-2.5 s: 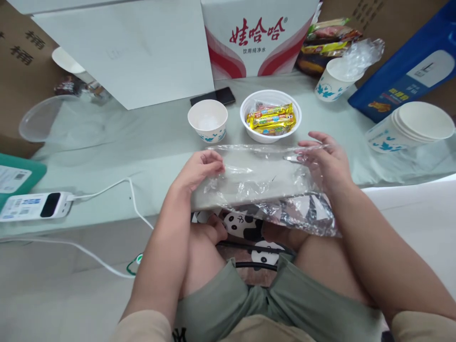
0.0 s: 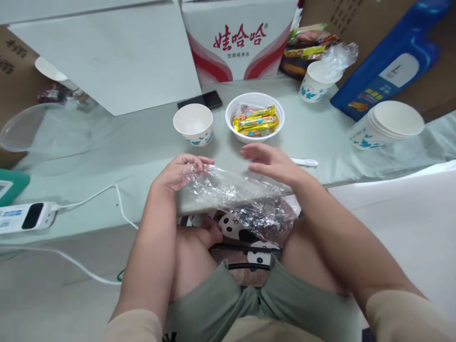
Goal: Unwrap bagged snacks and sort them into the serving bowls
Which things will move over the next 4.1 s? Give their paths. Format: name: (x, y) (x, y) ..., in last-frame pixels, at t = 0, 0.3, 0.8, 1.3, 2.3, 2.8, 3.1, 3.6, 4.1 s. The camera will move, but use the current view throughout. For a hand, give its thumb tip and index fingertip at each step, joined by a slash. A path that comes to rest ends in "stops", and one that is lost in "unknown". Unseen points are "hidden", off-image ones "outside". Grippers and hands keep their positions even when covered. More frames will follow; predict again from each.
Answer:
clear plastic wrap sheet: (242, 199) (239, 190) (236, 182) (237, 191) (234, 185) (236, 181) (247, 181) (244, 167) (241, 180)
left hand: (204, 168)/(199, 171) (192, 155)/(192, 146) (235, 169)/(232, 167) (226, 175)/(229, 170) (218, 160)/(219, 162) (206, 151)/(220, 146) (230, 173)/(223, 150) (229, 170)/(228, 152) (224, 166)/(224, 167)
right hand: (244, 172)/(240, 157) (238, 172)/(239, 172) (245, 172)/(245, 166) (261, 178)/(247, 181) (258, 165)/(254, 164) (263, 170)/(254, 174) (267, 165)/(262, 158) (249, 173)/(252, 170) (259, 170)/(255, 167)

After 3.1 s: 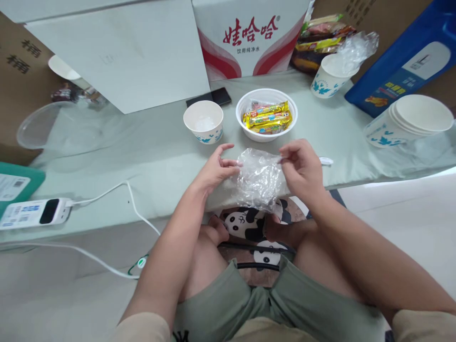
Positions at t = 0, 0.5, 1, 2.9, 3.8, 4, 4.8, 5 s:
clear plastic wrap sheet: (259, 178) (256, 164) (253, 177) hidden hidden hidden (205, 121) (205, 121)
clear plastic wrap sheet: hidden hidden hidden hidden hidden (85, 97) (163, 165) (199, 186)
white and blue biscuit packets: hidden hidden hidden hidden hidden (86, 97) (164, 165) (200, 186)
left hand: (242, 170)/(233, 147) (242, 166)/(240, 149) (237, 162)/(236, 163) (137, 149)/(138, 155) (119, 159)/(128, 161) (114, 159)/(127, 161) (95, 162)/(101, 172) (125, 150)/(127, 159)
right hand: (282, 162)/(276, 154) (263, 169)/(266, 166) (273, 167)/(268, 164) (195, 127)/(198, 135) (92, 118)/(78, 105) (98, 119)/(89, 106) (174, 179)/(163, 179) (210, 195)/(198, 196)

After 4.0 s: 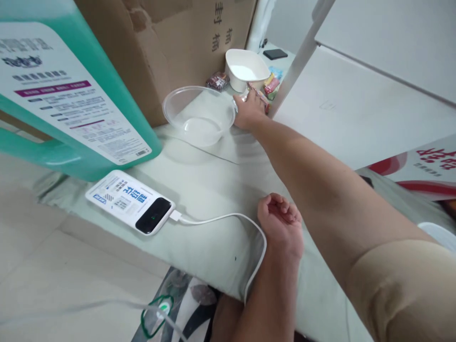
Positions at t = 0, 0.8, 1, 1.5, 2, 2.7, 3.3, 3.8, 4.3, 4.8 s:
clear plastic wrap sheet: (243, 95) (302, 228) (344, 297) (432, 311) outside (436, 323) (434, 320) (443, 329) (417, 303) (439, 321)
white and blue biscuit packets: (243, 96) (306, 231) (350, 301) (454, 322) outside (455, 337) (454, 336) outside (452, 326) outside
white utility knife: outside outside outside outside outside (439, 332) outside outside stops
left hand: (273, 196)/(279, 204) (317, 230)/(321, 252) (346, 230)/(358, 254) outside/(441, 291) outside/(435, 290) (440, 328)/(421, 306) (436, 338)/(434, 311) outside/(418, 295) (367, 256)/(365, 263) (410, 296)/(408, 297)
right hand: (233, 116)/(235, 101) (307, 257)/(294, 246) (360, 326)/(350, 321) outside/(424, 292) outside outside/(448, 330) outside outside outside outside

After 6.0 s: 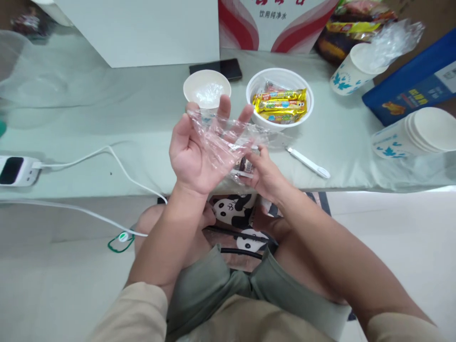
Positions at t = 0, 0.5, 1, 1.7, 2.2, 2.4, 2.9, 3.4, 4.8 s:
clear plastic wrap sheet: (224, 143) (186, 135) (216, 154) (202, 164) (208, 175) (227, 171) (237, 178) (239, 164) (272, 160)
white and blue biscuit packets: (244, 166) (262, 153) (344, 66) (274, 88) stops
left hand: (189, 114)/(209, 106) (95, 96)/(98, 100) (163, 117)/(154, 123) (163, 118)/(156, 124) (182, 123)/(174, 126) (186, 123)/(179, 125) (197, 125)/(189, 128) (187, 111)/(182, 108) (195, 118)/(201, 133)
right hand: (241, 152)/(249, 144) (265, 153)/(267, 140) (315, 90)/(347, 35) (263, 101)/(276, 64) (244, 167)/(241, 167) (278, 139)/(276, 145) (309, 130)/(292, 137) (298, 126)/(292, 139) (333, 149)/(343, 148)

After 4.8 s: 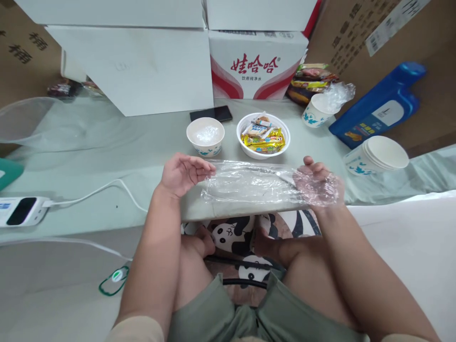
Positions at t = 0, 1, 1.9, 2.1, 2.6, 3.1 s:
clear plastic wrap sheet: (264, 185) (242, 219) (256, 199) (247, 193) (248, 179) (245, 184)
left hand: (199, 157)/(204, 167) (210, 161)/(213, 149) (232, 175)/(235, 179) (240, 182)/(235, 176) (241, 182)/(236, 178) (236, 179)/(233, 173)
right hand: (311, 173)/(318, 172) (240, 200)/(245, 202) (267, 180)/(267, 177) (264, 173)/(266, 176) (249, 186)/(254, 179) (262, 182)/(261, 181)

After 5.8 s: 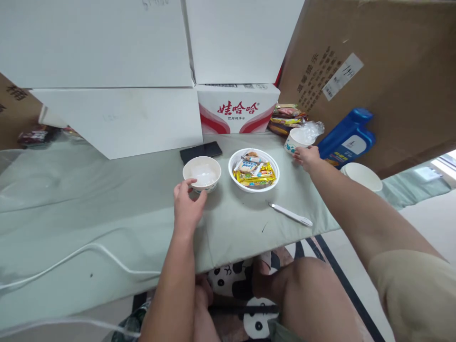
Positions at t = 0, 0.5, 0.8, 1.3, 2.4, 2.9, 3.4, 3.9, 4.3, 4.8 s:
white utility knife: (291, 215) (291, 215) (291, 215) (291, 215) (291, 215) (291, 215) (291, 215) (281, 208) (290, 201) (254, 210)
white paper bowl with teal print: (202, 176) (209, 172) (213, 173) stops
plastic-wrapped red and yellow snack bundle: hidden hidden hidden hidden (78, 139) (52, 158) (151, 208) (227, 223) (235, 210) (231, 204)
left hand: (205, 191)/(198, 180) (211, 186)/(203, 179) (213, 188)/(203, 178) (141, 192)/(149, 197) (89, 219)/(91, 214) (81, 224)/(80, 219) (144, 230)/(139, 192) (227, 251)/(226, 210) (233, 221)/(215, 193) (235, 215)/(229, 202)
right hand: (293, 149)/(302, 144) (292, 143)/(299, 137) (286, 158)/(289, 158) (194, 178)/(223, 186) (81, 153)/(88, 141) (63, 178)/(63, 170) (162, 223)/(173, 192) (284, 210)/(284, 198) (291, 213)/(290, 210) (250, 212)/(247, 212)

